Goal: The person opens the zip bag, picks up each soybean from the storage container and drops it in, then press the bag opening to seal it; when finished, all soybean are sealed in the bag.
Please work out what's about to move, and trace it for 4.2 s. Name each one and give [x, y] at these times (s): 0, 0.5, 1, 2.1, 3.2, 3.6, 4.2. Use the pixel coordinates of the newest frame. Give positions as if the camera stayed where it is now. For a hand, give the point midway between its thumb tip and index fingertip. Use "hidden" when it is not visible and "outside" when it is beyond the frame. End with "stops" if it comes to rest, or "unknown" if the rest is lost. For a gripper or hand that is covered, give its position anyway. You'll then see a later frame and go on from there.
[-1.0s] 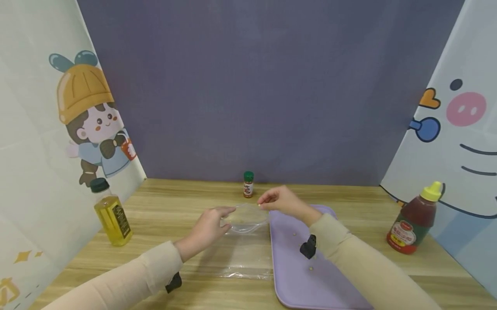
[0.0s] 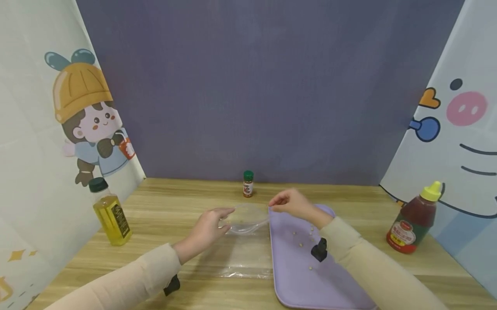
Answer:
soybean: [294, 232] [294, 232] [294, 232] [292, 226] [251, 209] hidden hidden
right hand: [273, 209] [290, 222] [297, 234] [294, 228] [253, 211] [274, 207] [307, 210]

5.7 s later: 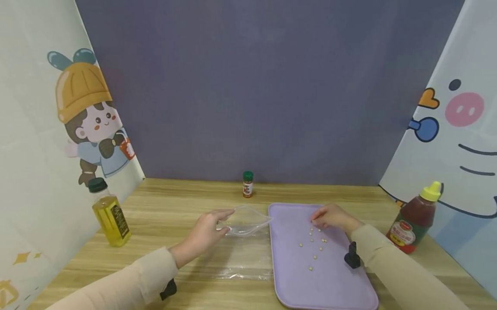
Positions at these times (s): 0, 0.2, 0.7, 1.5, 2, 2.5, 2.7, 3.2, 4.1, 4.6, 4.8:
soybean: [311, 221] [311, 214] [292, 207] [248, 211] hidden hidden hidden hidden hidden hidden hidden
soybean: [319, 230] [319, 230] [319, 230] [319, 230] [319, 230] [319, 230] [319, 230] [319, 230] [319, 227] [306, 211] [295, 208]
right hand: [316, 224] [315, 217] [294, 209] [251, 214] [275, 206] [303, 212] [314, 218] [325, 232] [323, 228] [308, 212] [297, 210]

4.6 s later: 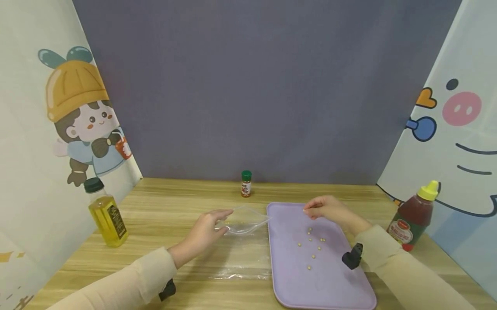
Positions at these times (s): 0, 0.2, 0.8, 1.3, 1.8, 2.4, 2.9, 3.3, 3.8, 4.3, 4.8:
soybean: [304, 210] [294, 207] [254, 207] hidden hidden hidden hidden hidden hidden hidden hidden
soybean: [310, 229] [310, 229] [310, 229] [310, 229] [310, 229] [310, 229] [309, 229] [309, 227] [296, 205] [255, 208] hidden
right hand: [307, 212] [296, 210] [257, 209] [260, 209] [293, 214] [314, 231] [312, 233] [313, 231] [298, 208] [258, 210] [258, 211]

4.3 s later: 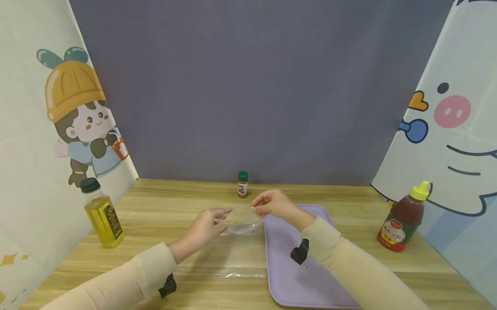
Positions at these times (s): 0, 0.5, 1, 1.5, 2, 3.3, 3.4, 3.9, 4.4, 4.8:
soybean: [304, 232] [304, 232] [304, 232] [304, 232] [304, 232] [271, 212] [265, 212] [248, 211] hidden hidden
right hand: [256, 210] [256, 211] [291, 211] [307, 227] [308, 236] [273, 214] [267, 213] [251, 214] [279, 214] [293, 221]

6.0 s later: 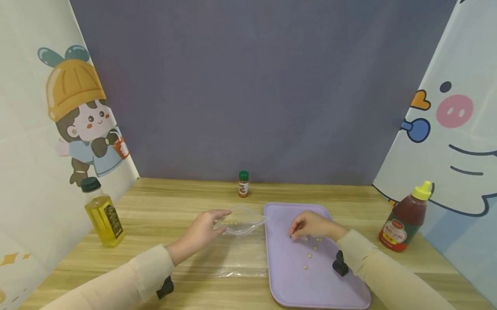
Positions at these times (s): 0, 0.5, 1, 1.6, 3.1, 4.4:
soybean: [291, 237] [268, 211] [249, 211] hidden hidden hidden
soybean: [306, 239] [306, 239] [306, 239] [306, 239] [306, 237] [267, 202]
right hand: [294, 239] [269, 215] [252, 214] [287, 208] [309, 239] [269, 204]

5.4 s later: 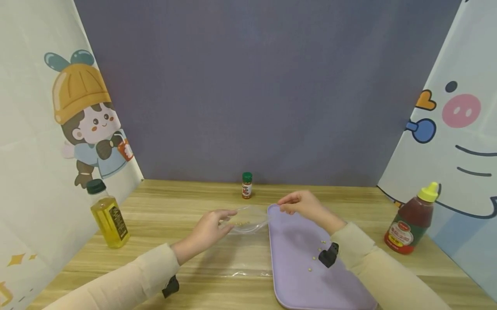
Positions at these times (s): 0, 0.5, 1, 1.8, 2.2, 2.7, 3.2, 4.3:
soybean: [321, 241] [321, 241] [321, 241] [320, 240] [318, 239] [309, 210] [277, 208] hidden
right hand: [282, 207] [312, 224] [325, 243] [324, 244] [322, 242] [312, 214] [280, 210] [297, 216]

